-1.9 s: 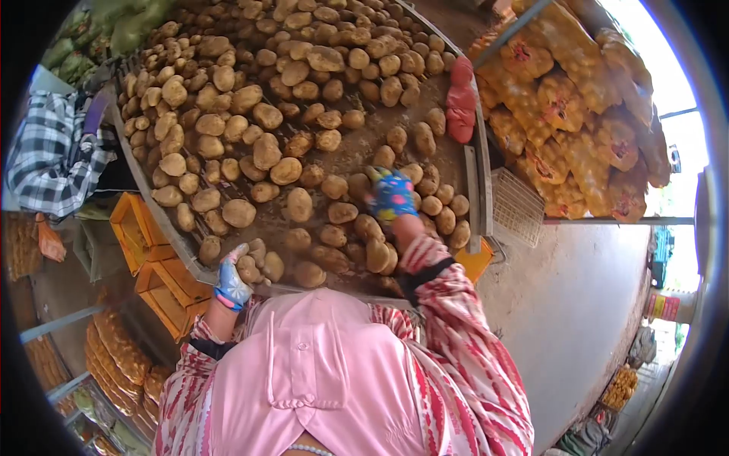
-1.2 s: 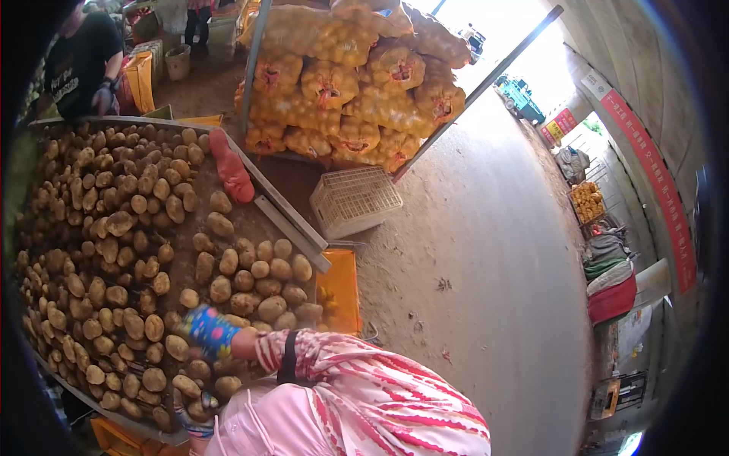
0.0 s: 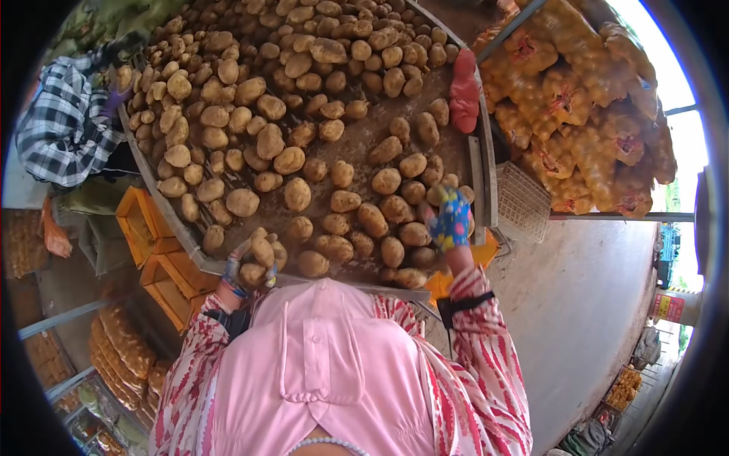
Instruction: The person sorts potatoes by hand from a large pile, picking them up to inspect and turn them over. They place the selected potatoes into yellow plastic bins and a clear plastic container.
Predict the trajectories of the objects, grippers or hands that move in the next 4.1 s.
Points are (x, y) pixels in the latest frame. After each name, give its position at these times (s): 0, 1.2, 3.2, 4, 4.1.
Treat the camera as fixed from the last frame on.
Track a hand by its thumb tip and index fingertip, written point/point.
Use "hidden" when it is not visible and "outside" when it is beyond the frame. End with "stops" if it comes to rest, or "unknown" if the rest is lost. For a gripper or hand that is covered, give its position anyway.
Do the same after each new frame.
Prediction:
handful of potatoes: (261, 256) (265, 256) (246, 255) (150, 309) (145, 298)
brown potato: hidden hidden (349, 109) (299, 187) (289, 205)
left hand: (243, 237)/(272, 235) (249, 239)/(275, 236) (224, 247)/(239, 232) (140, 310)/(143, 302) (132, 292)/(142, 284)
right hand: (426, 205)/(435, 186) (453, 227)/(463, 211) (343, 117)/(356, 109) (320, 170)/(307, 168) (299, 203)/(293, 191)

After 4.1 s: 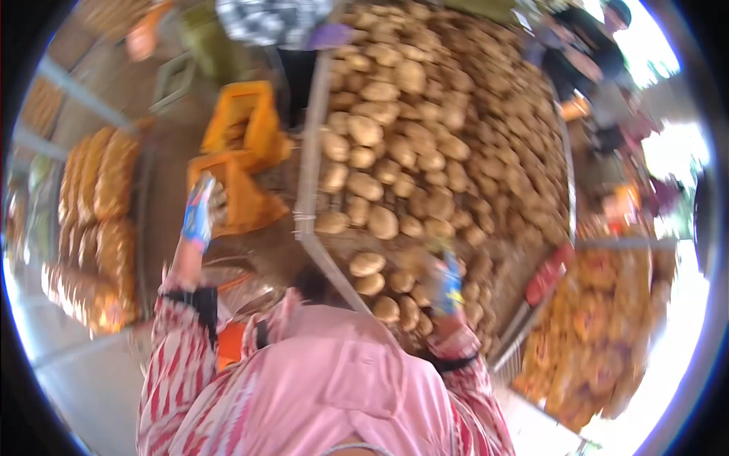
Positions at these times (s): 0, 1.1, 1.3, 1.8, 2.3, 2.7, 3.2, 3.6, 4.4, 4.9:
handful of potatoes: hidden (364, 270) (349, 268) (275, 265) (337, 249) (332, 227) (329, 227) (331, 230) (335, 233) (317, 221)
brown potato: hidden hidden hidden (364, 186) (364, 186) (366, 181) (353, 219) hidden hidden hidden
left hand: (209, 185)/(223, 186) (359, 264)/(363, 250) (340, 259)/(345, 247) (262, 236)/(280, 238) (335, 222)/(354, 236) (318, 200)/(344, 205) (321, 195)/(350, 199) (329, 203)/(353, 208) (319, 204)/(343, 207) (283, 201)/(299, 195)
right hand: (427, 268)/(428, 255) (377, 273)/(375, 258) (353, 263)/(355, 248) (395, 191)/(398, 170) (389, 190)/(385, 167) (365, 185)/(379, 171) (357, 211)/(370, 203) (354, 157)/(352, 141) (354, 168)/(355, 160) (361, 187)/(353, 187)

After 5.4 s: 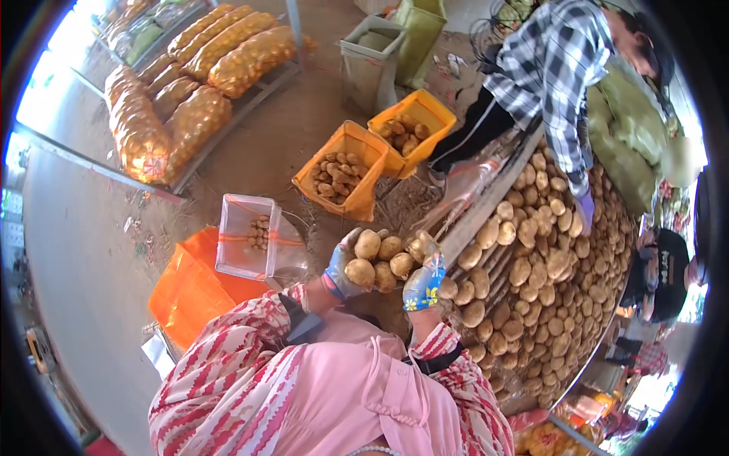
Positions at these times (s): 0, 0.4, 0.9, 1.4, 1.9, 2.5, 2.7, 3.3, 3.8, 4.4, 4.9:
handful of potatoes: (384, 260) (337, 187) hidden hidden hidden hidden hidden hidden hidden hidden hidden
left hand: (381, 276)/(375, 233) (309, 166)/(336, 169) (365, 206)/(369, 202) (457, 242)/(443, 219) (466, 261)/(451, 234) unknown
right hand: (435, 249)/(422, 234) (380, 164)/(366, 155) (387, 282)/(405, 260) (411, 314)/(418, 299) (516, 312)/(524, 303) (506, 300)/(505, 302) (514, 288)/(517, 282) (512, 306)/(514, 300) (534, 328)/(539, 329) (518, 355)/(513, 348) (495, 369)/(513, 351)

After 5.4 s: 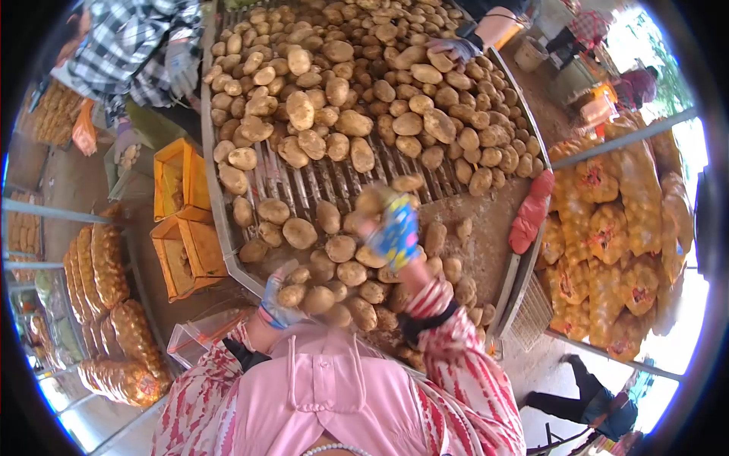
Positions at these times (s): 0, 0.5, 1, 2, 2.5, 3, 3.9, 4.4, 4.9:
handful of potatoes: (308, 294) (299, 290) (294, 289) (155, 290) hidden hidden hidden hidden hidden
brown potato: (376, 203) (404, 206) hidden hidden hidden hidden hidden hidden hidden
left hand: (295, 269)/(320, 265) (278, 266)/(309, 261) (272, 266)/(299, 259) (145, 288)/(155, 279) (182, 267)/(182, 267) (101, 200)/(106, 192) (266, 242)/(258, 223) (264, 241)/(259, 225) (260, 240)/(256, 226)
right hand: (356, 219)/(368, 190) (404, 209)/(411, 202) (394, 265)/(400, 240) (164, 302)/(155, 275) (280, 326)/(272, 322) (276, 330)/(273, 323) (374, 340)/(382, 318) (448, 316)/(470, 296) (436, 359)/(452, 348)

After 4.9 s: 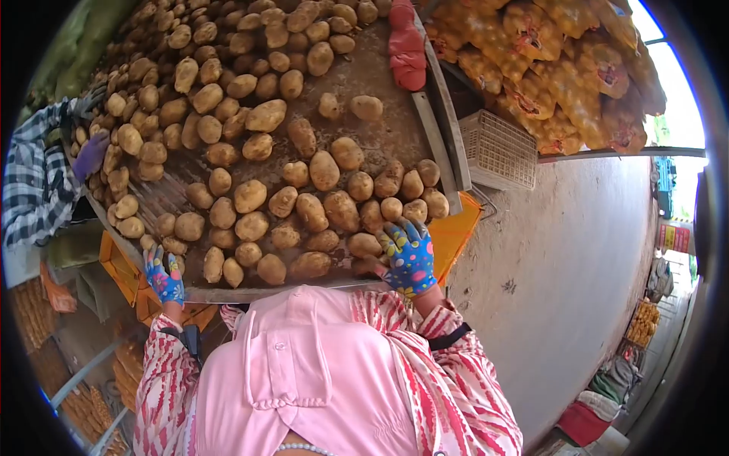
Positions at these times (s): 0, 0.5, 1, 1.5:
oval potato: (415, 212) (412, 213) (396, 201) (257, 272)
left hand: (169, 257)/(160, 248) (169, 257)/(159, 249) (175, 254)/(165, 245) (246, 245)/(275, 250)
right hand: (384, 258)/(390, 235) (403, 228)/(408, 209) (409, 203)/(404, 186) (404, 202)/(407, 163)

